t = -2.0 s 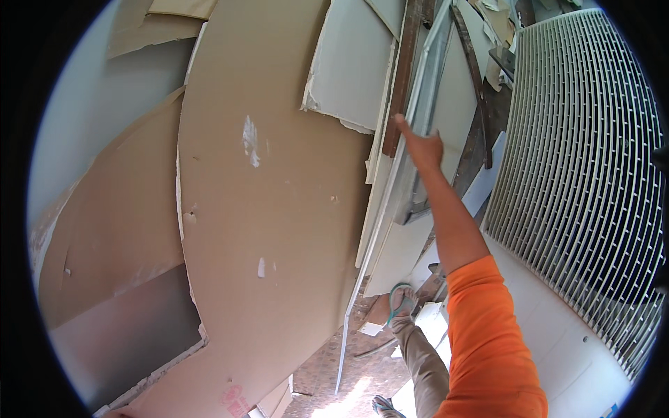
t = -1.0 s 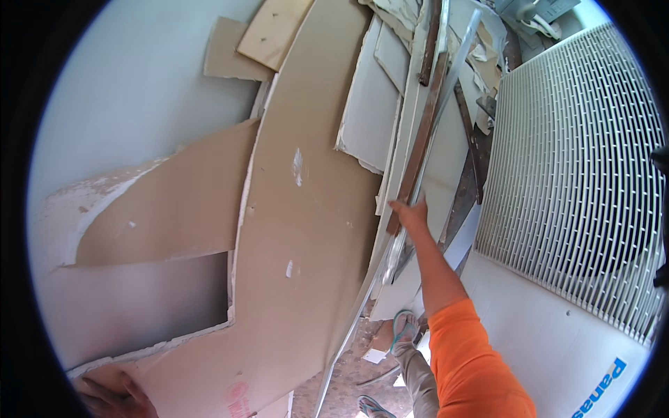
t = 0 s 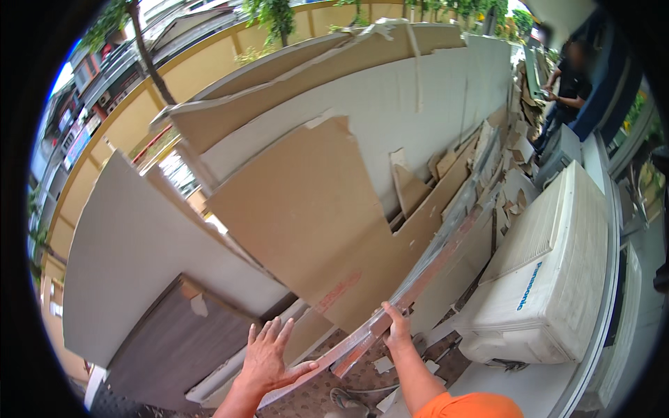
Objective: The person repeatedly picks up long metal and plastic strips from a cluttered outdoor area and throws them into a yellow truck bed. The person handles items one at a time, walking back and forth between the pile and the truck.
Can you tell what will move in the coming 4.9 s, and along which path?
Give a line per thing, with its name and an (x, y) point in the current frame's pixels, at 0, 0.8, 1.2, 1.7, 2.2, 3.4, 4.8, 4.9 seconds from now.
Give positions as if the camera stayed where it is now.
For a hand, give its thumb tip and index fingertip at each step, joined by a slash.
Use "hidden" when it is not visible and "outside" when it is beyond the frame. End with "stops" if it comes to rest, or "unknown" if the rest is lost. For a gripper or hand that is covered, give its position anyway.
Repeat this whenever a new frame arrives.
bundle of silver metal strips and a brown bar: (408, 295) (111, 314) (71, 305) hidden hidden hidden hidden hidden
right hand: (387, 303)/(389, 299) (85, 285)/(92, 267) (54, 282)/(57, 271) unknown

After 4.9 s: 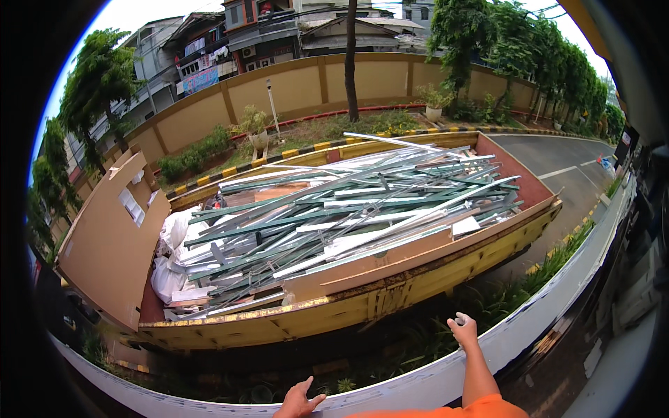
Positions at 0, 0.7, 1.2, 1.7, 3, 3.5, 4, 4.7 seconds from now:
left hand: (325, 396)/(309, 376) (312, 400)/(297, 387) (304, 391)/(288, 377) outside (517, 397)/(508, 392) (539, 383)/(529, 383) (575, 362)/(565, 359) (611, 300)/(604, 300)
right hand: (448, 320)/(457, 313) (449, 392)/(459, 379) outside outside outside outside (600, 398)/(597, 402) (609, 374)/(605, 379)

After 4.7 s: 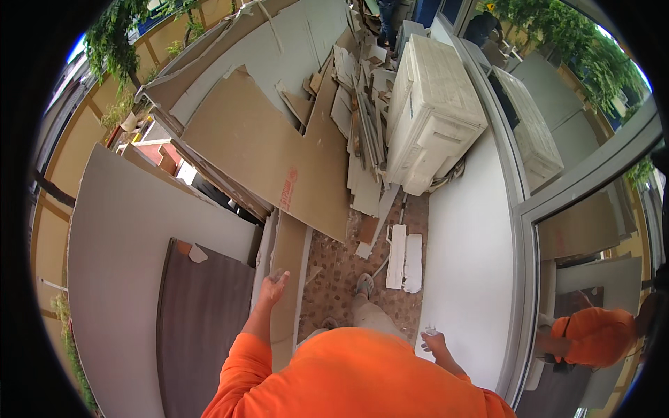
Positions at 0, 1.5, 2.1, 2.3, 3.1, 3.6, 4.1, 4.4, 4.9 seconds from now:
left hand: (287, 276)/(281, 273) (315, 150)/(305, 142) (311, 142)/(302, 124) (311, 139)/(299, 123) (312, 142)/(301, 123) (314, 139)/(302, 121) (314, 133)/(303, 118) (350, 138)/(341, 130) (357, 146)/(347, 148)
right hand: (421, 334)/(426, 333) (375, 158)/(380, 168) (388, 145)/(393, 150) (393, 149)/(404, 151) (389, 148)/(392, 148) (381, 143)/(386, 147) (361, 143)/(369, 146) (362, 141)/(367, 146) (366, 143)/(363, 151)

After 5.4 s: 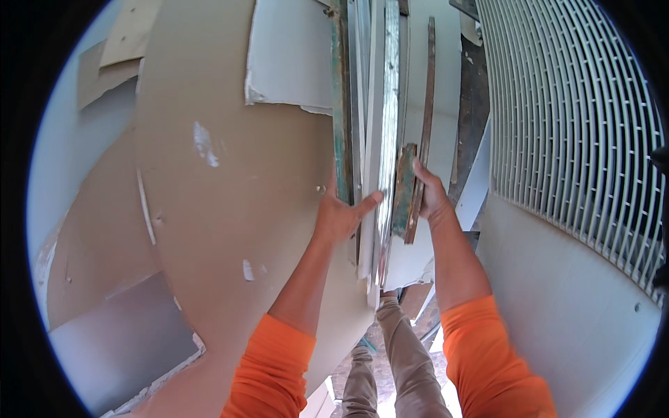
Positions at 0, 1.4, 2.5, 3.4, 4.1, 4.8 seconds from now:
bundle of white, silver and rusty strips: (374, 120) hidden outside outside outside outside

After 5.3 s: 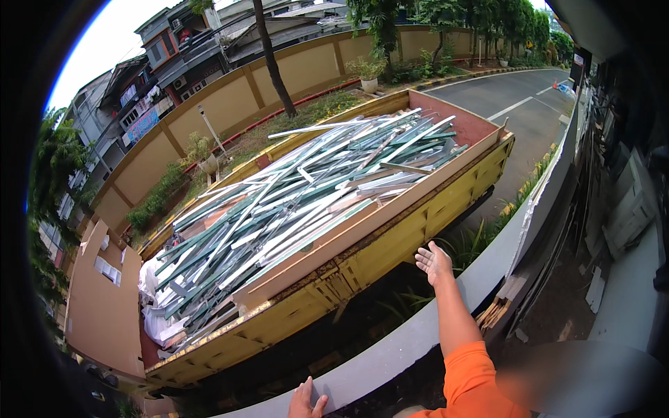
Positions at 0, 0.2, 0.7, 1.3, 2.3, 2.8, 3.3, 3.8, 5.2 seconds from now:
left hand: (330, 398)/(311, 377) (333, 407)/(313, 386) outside outside (493, 395)/(489, 382) (458, 391)/(446, 385) (520, 376)/(508, 368) (547, 368)/(537, 359) (567, 291)/(558, 295)
right hand: (432, 241)/(427, 244) (460, 298)/(455, 293) outside outside outside outside outside (564, 410)/(560, 413) (619, 282)/(617, 286)

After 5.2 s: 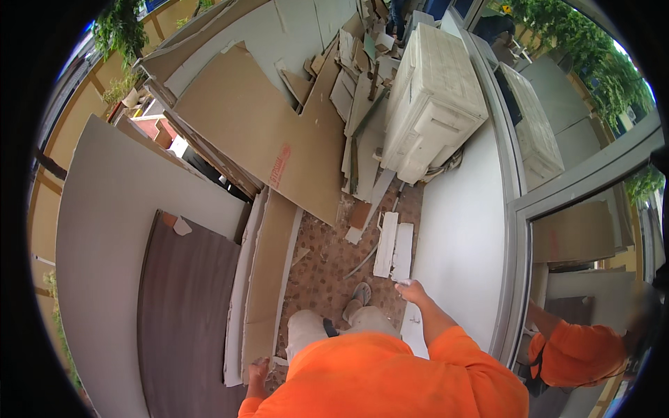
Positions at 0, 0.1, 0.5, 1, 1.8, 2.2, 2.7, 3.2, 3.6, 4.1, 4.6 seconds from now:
long white metal strip: hidden hidden hidden hidden (412, 165) (388, 180) (377, 191) (366, 190) (361, 202) (346, 208) (331, 235)
bent green rusty metal strip: (355, 136) (355, 136) (355, 136) (355, 136) (355, 136) (355, 136) (355, 136) (352, 143) (343, 142) (320, 147) (338, 211)
left hand: (267, 355)/(264, 356) (277, 347)/(272, 347) (299, 278)/(292, 278) (357, 243)/(353, 246) (362, 231)/(359, 239) (367, 245)/(362, 250) (367, 219)/(354, 215) (338, 232)/(333, 229) (319, 255)/(313, 252) (303, 265)/(295, 262) (286, 314)/(280, 309)
right hand: (396, 285)/(400, 283) (397, 270)/(403, 268) (396, 236)/(403, 237) (396, 217)/(402, 220) (410, 185)/(416, 189) (375, 210)/(382, 214) (347, 255)/(347, 255) (346, 174)/(359, 167) (335, 177)/(339, 177) (327, 207)/(331, 206) (366, 280)/(369, 273)

